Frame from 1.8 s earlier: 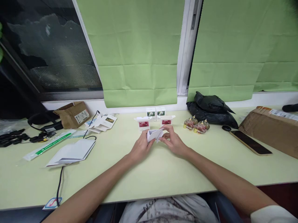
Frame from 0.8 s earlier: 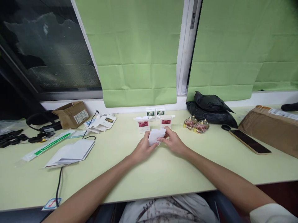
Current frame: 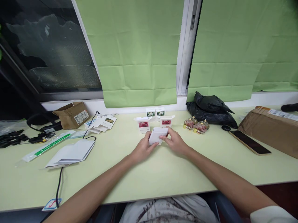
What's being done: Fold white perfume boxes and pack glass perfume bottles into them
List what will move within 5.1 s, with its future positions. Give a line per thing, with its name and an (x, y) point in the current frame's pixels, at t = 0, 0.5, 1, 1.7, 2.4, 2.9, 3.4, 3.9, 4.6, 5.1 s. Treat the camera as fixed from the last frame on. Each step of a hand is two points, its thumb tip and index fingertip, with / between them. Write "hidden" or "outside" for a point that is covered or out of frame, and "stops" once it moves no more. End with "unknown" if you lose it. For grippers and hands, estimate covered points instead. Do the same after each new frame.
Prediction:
folded white paper insert: (158, 135) (162, 131) (163, 129) (165, 127) (157, 137) (163, 126) (158, 137) (158, 137) (158, 138) (157, 140)
white perfume box with red picture: (166, 124) (166, 124) (166, 124) (166, 124) (150, 135) (155, 135) (154, 135) (155, 138) (157, 141) (158, 143)
left hand: (157, 143)/(155, 136) (155, 139)/(152, 130) (155, 140)/(154, 131) (154, 139)/(154, 131) (153, 142)/(153, 131) (146, 138)/(151, 130) (145, 139)/(151, 130) (147, 138)/(153, 132) (149, 140)/(156, 133) (147, 142)/(155, 134)
right hand: (161, 136)/(163, 136) (165, 131)/(165, 126) (166, 130)/(166, 125) (167, 130)/(165, 125) (162, 136)/(161, 131) (169, 128)/(170, 126) (165, 137)/(162, 137) (165, 137)/(161, 136) (166, 136)/(162, 137) (164, 138)/(163, 141)

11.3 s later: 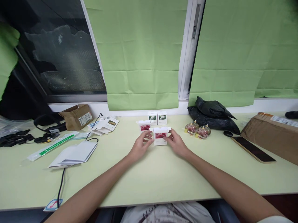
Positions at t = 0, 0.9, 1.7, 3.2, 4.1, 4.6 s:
white perfume box with red picture: (161, 137) (168, 129) stops
left hand: (153, 139)/(152, 134) (148, 137)/(147, 141) (150, 140)/(148, 145) (150, 142)/(149, 144) stops
right hand: (165, 137)/(165, 133) (172, 130)/(172, 127) (171, 132)/(171, 125) stops

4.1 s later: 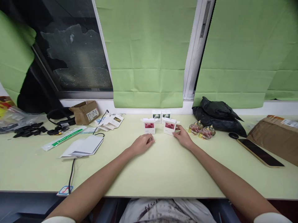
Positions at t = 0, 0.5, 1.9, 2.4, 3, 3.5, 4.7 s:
round pink glass perfume bottle: (195, 128) (195, 128) (195, 128) (195, 128) (194, 128) (194, 128) (193, 121)
right hand: (173, 133)/(174, 126) (173, 132)/(174, 126) (175, 131)/(177, 124) (195, 123)/(195, 120) (195, 125)/(197, 126) (196, 126)/(197, 126) (195, 122)/(196, 119)

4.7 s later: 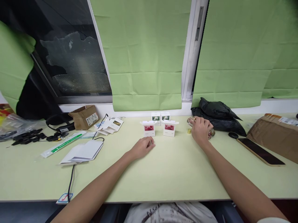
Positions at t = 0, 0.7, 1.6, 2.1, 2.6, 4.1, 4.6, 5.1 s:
round pink glass perfume bottle: (193, 122) (164, 142) (161, 144) stops
left hand: (155, 145)/(153, 146) (160, 148)/(159, 141) stops
right hand: (195, 123)/(195, 120) (168, 139)/(164, 135) (164, 142)/(160, 140) (164, 142)/(160, 139) (163, 142)/(160, 139) (193, 136)/(193, 134) (193, 137)/(193, 135) unknown

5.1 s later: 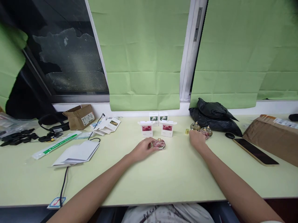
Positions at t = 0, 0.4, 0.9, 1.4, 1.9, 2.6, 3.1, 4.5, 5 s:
small gold bottle cap: hidden (185, 136) (163, 137) (163, 138) (163, 140) (163, 140) (162, 141) stops

